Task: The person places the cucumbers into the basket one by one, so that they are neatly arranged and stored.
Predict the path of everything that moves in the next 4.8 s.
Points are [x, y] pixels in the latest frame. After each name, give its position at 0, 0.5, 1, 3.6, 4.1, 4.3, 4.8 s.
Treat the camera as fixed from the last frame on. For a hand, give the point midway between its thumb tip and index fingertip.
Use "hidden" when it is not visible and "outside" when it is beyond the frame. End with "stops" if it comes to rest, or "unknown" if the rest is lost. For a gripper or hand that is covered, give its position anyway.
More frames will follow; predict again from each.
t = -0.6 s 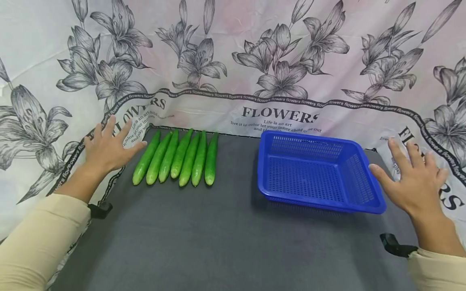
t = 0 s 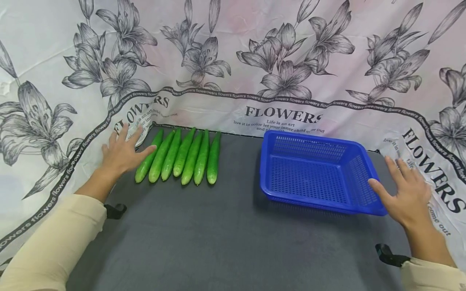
right hand: [382, 168] [374, 176] [366, 183] [367, 188] [367, 188] unknown

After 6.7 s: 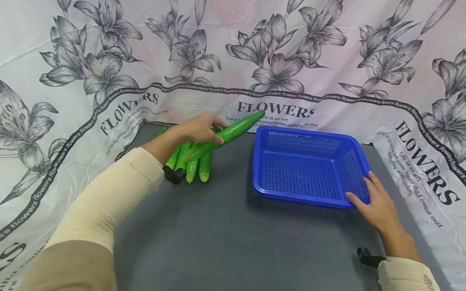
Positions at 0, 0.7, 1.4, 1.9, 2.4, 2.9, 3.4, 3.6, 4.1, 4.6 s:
green cucumber: [224, 136] [272, 144] [302, 166] [304, 184] [306, 192] stops
left hand: [229, 135] [274, 143] [306, 165] [308, 182] [306, 190] [302, 190] [300, 184] [303, 181] [301, 172] [281, 156]

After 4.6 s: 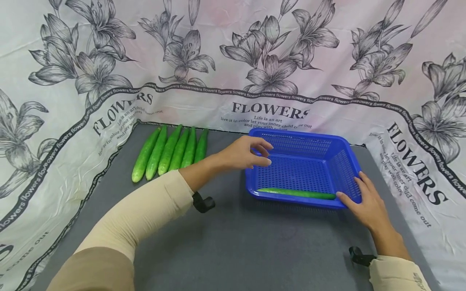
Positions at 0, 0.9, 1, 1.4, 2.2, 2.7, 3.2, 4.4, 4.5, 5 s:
green cucumber: [145, 154] [145, 154] [145, 154] [145, 154] [145, 154] [145, 154] [145, 154] [139, 155] [138, 156] [133, 156]
left hand: [274, 157] [203, 142] [195, 141] [175, 140] [143, 146] [142, 144] [139, 147] [143, 158] [142, 159] [137, 156]

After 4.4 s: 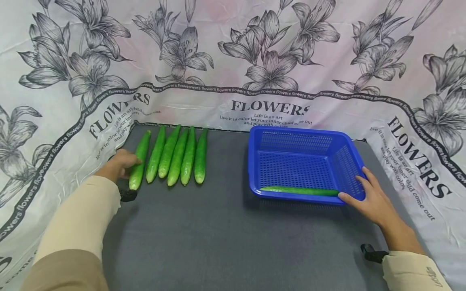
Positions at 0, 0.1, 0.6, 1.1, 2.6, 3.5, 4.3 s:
green cucumber: [140, 160] [138, 160] [134, 160] [144, 153] [210, 146] [265, 146] [303, 158]
left hand: [142, 160] [141, 161] [136, 159] [143, 148] [203, 141] [256, 145] [296, 159]

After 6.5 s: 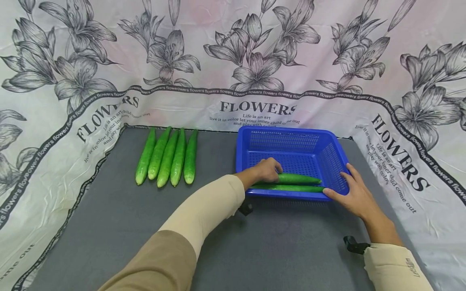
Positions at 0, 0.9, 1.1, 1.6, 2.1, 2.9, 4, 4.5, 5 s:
green cucumber: [146, 156] [146, 156] [146, 156] [146, 156] [146, 156] [146, 156] [146, 156] [146, 156] [137, 153]
left hand: [283, 176] [280, 170] [277, 169] [255, 170] [217, 168] [168, 158] [144, 147] [148, 149] [149, 151]

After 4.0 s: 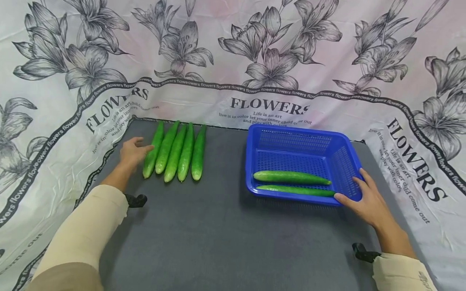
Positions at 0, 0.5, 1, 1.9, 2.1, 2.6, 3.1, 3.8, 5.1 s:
green cucumber: [154, 150] [154, 150] [153, 150] [146, 155] [145, 153] [146, 149] [156, 144] [184, 140] [266, 141]
left hand: [153, 141] [156, 143] [157, 146] [151, 152] [148, 150] [150, 145] [160, 139] [184, 136] [257, 139]

